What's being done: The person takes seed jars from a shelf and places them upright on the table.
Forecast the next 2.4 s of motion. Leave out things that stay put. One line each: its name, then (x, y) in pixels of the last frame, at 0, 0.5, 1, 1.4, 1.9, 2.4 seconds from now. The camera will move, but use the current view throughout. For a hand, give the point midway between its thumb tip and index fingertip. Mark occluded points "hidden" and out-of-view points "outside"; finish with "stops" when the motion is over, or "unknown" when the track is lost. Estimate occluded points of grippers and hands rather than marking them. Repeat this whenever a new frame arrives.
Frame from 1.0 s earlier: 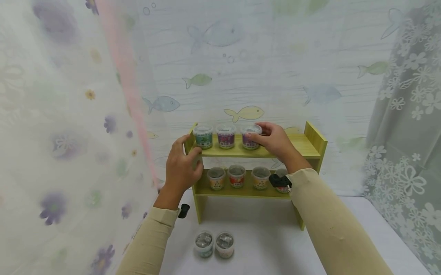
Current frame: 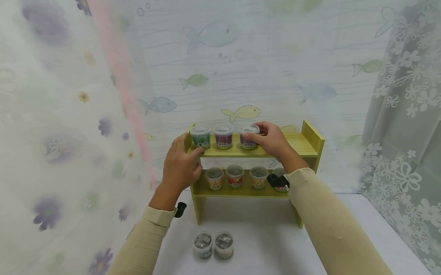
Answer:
purple-label seed jar: (249, 137) (250, 137) (251, 139) (253, 140) (254, 141) (258, 145)
right hand: (246, 130) (246, 130) (246, 132) (249, 134) (250, 134) (254, 139)

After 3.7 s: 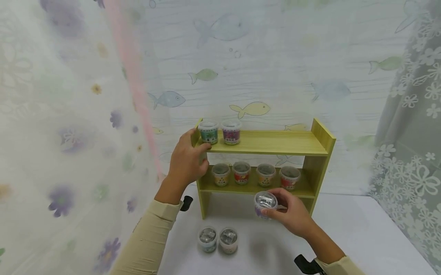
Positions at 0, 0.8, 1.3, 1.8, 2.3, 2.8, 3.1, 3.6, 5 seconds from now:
purple-label seed jar: (265, 205) (258, 235) (254, 241) (251, 243) stops
right hand: (262, 202) (254, 231) (250, 238) (247, 240) (248, 238) (250, 211) (249, 194) (242, 159) (235, 128)

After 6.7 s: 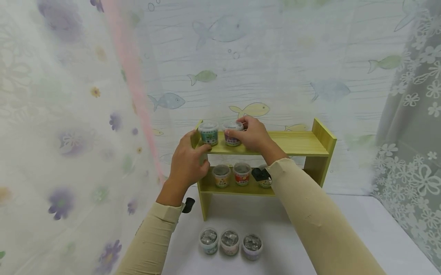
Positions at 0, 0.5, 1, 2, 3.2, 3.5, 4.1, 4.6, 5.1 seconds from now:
purple-label seed jar: (233, 134) (236, 135) (240, 136) (247, 139) (262, 142) (263, 144) (273, 160) (275, 180) (276, 198)
right hand: (229, 126) (233, 126) (236, 129) (243, 131) (257, 135) (259, 138) (268, 156) (271, 177) (271, 194)

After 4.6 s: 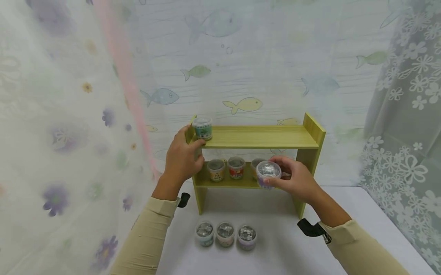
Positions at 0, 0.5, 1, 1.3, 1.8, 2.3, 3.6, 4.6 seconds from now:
purple-label seed jar: (268, 174) (270, 191) (272, 207) (272, 215) (271, 226) (270, 234) (266, 235) (267, 237)
right hand: (264, 171) (265, 188) (268, 203) (269, 211) (268, 224) (267, 231) (263, 234) (253, 197)

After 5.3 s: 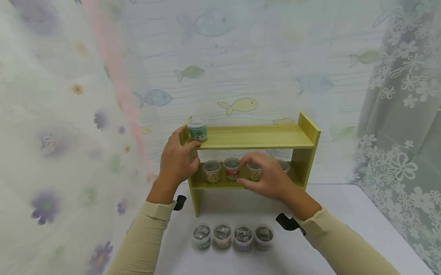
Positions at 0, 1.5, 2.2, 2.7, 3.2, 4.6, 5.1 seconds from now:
green-label seed jar: (198, 130) (198, 130) (198, 130) (199, 131) (205, 133) (215, 136) (223, 136)
right hand: (237, 174) (213, 135) (201, 121) (200, 124) (205, 122) (212, 128) (218, 130)

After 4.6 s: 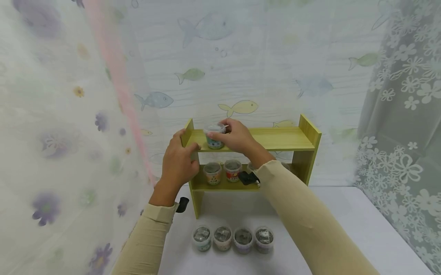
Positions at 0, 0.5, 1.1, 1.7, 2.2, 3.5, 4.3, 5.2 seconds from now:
green-label seed jar: (215, 137) (222, 137) (234, 139) (247, 140) (260, 147) (281, 185) (288, 207) (293, 229)
right hand: (211, 129) (218, 131) (230, 134) (243, 133) (257, 141) (279, 180) (285, 202) (288, 225)

